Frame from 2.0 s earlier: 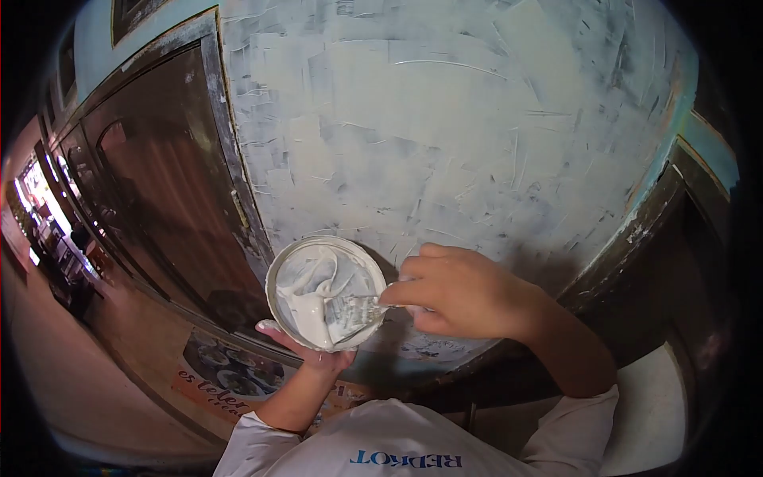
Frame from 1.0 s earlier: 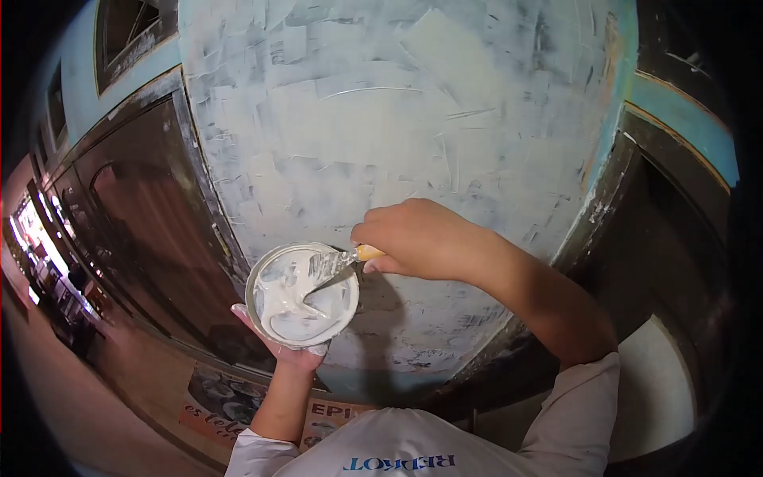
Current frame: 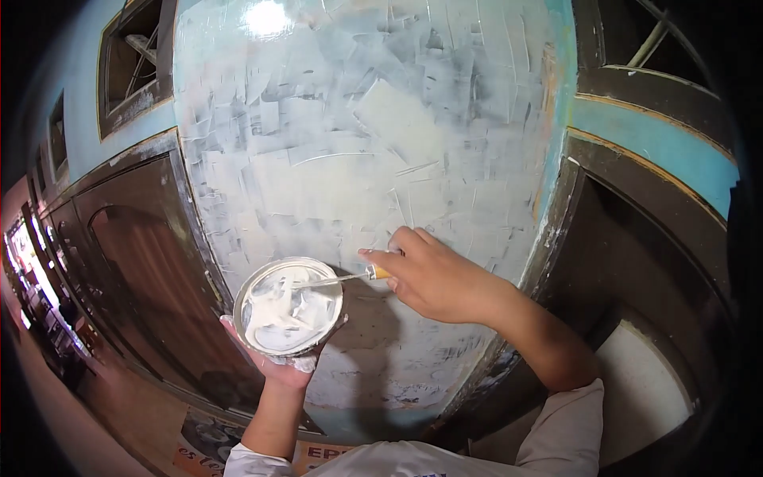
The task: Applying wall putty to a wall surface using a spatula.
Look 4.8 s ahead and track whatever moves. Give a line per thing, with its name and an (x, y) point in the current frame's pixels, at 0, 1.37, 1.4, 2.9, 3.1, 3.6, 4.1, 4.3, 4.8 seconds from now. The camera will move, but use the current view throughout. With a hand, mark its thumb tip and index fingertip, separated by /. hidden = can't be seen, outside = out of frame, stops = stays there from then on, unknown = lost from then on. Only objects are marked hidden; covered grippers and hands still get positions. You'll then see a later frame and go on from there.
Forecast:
round white putty container: (288, 306) (324, 288) (321, 291) (313, 336) (303, 338) (306, 338) (327, 339) (336, 339) (333, 346)
yellow-handled putty spatula: (358, 275) (475, 81) (475, 84) (470, 107) (471, 165) (495, 177) (484, 137) (491, 120) (495, 161)
left hand: (223, 316)/(275, 273) (249, 290)/(306, 265) (247, 291)/(305, 266) (253, 325)/(312, 304) (250, 328)/(309, 308) (248, 329)/(306, 307) unknown
right hand: (393, 284)/(375, 259) (483, 116)/(496, 83) (483, 120)/(497, 87) (466, 150)/(485, 124) (467, 190)/(487, 165) (485, 197)/(507, 177) (474, 168)/(495, 149) (479, 151)/(503, 133) (486, 192)/(508, 171)

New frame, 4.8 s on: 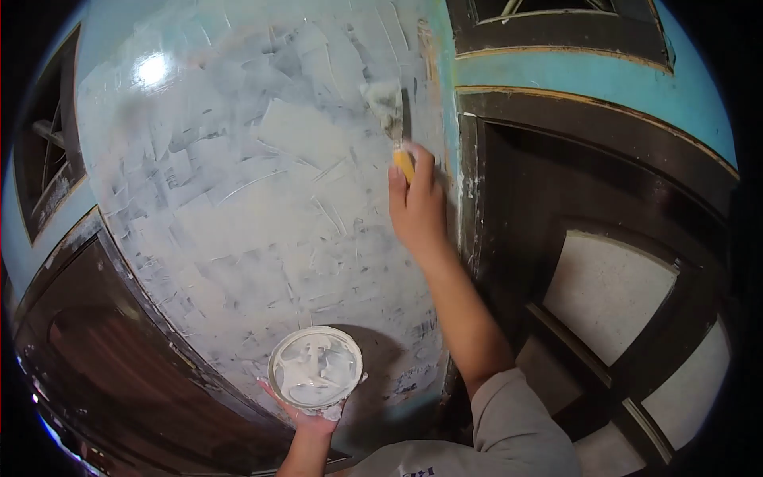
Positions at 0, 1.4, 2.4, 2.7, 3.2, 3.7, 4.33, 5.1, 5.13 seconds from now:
round white putty container: (315, 367) (352, 363) hidden hidden hidden hidden hidden (315, 383) (314, 384)
yellow-handled putty spatula: (396, 140) (440, 259) (435, 264) (435, 314) (436, 330) (432, 343) (397, 238) (374, 289) (376, 300)
left hand: (258, 377)/(304, 339) (293, 386)/(322, 342) unknown
right hand: (397, 170)/(411, 145) (434, 282)/(443, 263) (432, 288)/(442, 270) (431, 327)/(438, 311) (432, 342)/(438, 329) (428, 357)/(434, 345) (395, 272)/(394, 255) (376, 315)/(369, 306) (379, 324)/(371, 315)

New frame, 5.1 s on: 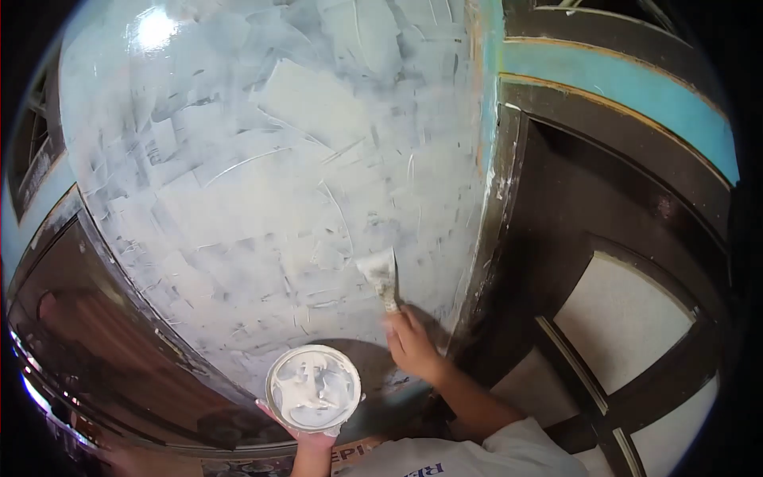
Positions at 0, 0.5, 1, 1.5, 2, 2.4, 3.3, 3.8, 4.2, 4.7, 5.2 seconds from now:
yellow-handled putty spatula: (389, 299) (420, 273) (418, 274) (414, 271) (414, 280) (380, 325) (377, 332) (356, 358) (364, 352) (376, 354) (414, 281)
right hand: (390, 327)/(382, 316) (417, 303)/(411, 295) (416, 305)/(409, 296) (412, 303)/(405, 292) (415, 311)/(408, 297) (411, 343)/(389, 316) (412, 343)/(383, 323) (384, 368)/(367, 353) (391, 361)/(375, 342) (396, 358)/(389, 345) (413, 305)/(413, 294)

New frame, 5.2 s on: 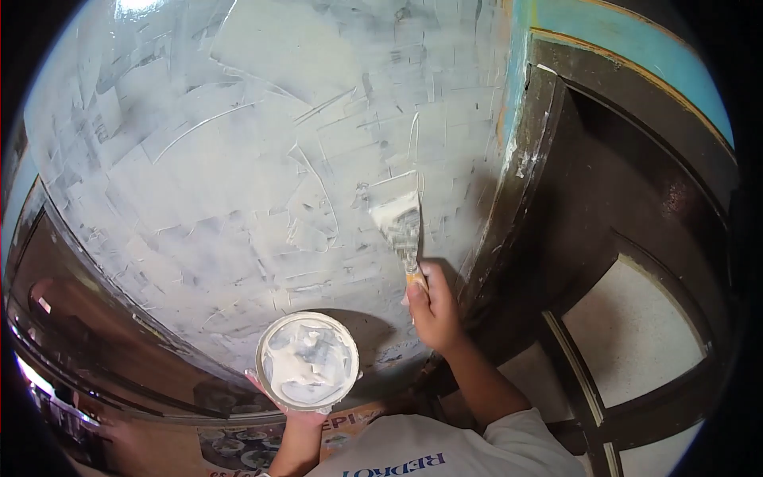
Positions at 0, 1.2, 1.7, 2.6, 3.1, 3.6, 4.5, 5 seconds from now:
yellow-handled putty spatula: (409, 259) (419, 230) (410, 192) (407, 275) (406, 305) (412, 330) (426, 242) (420, 248)
right hand: (407, 287)/(407, 273) (416, 254)/(410, 258) (410, 217)/(407, 228) (407, 294)/(401, 295) (407, 320)/(404, 318) (411, 345)/(410, 338) (420, 269)/(433, 253) (414, 272)/(427, 258)

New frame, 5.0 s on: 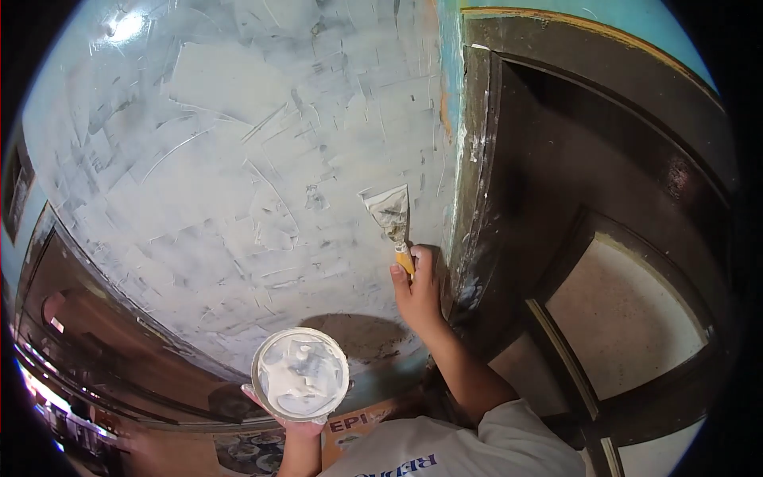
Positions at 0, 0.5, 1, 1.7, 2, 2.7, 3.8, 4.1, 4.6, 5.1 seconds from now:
yellow-handled putty spatula: (399, 242) (405, 262) (410, 263) (393, 305) (362, 334) (366, 308) (377, 297) (366, 333) (351, 328) (346, 339)
right hand: (394, 265)/(408, 252) (401, 284)/(415, 271) (405, 282)/(419, 269) (393, 318)/(406, 300) (377, 335)/(373, 322) (386, 318)/(381, 301) (396, 310)/(393, 297) (389, 344)/(386, 327) (365, 340)/(366, 325) (358, 333)/(350, 335)

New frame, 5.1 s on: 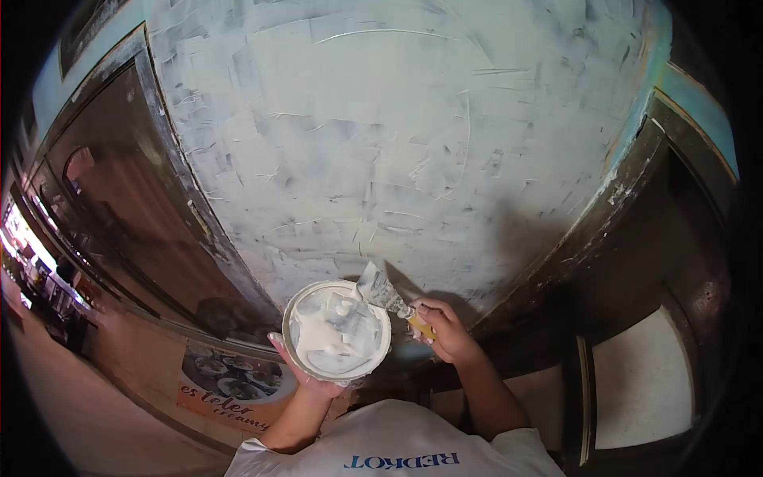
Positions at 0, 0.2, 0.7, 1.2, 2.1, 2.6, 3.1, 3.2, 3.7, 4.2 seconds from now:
yellow-handled putty spatula: (402, 310) (395, 313) (404, 274) (424, 256) (428, 255) (430, 252) (437, 261) (418, 263) (430, 271) (416, 273)
left hand: (270, 337)/(320, 303) (264, 334)/(315, 301) (263, 326)/(311, 296) (264, 323)/(312, 295) unknown
right hand: (418, 308)/(407, 307) (410, 318)/(401, 320) (421, 290)/(417, 279) (440, 270)/(433, 259) (442, 272)/(438, 262) (442, 272)/(437, 259) (449, 280)/(443, 269) (434, 279)/(427, 268) (442, 286)/(436, 277) (431, 291)/(423, 281)

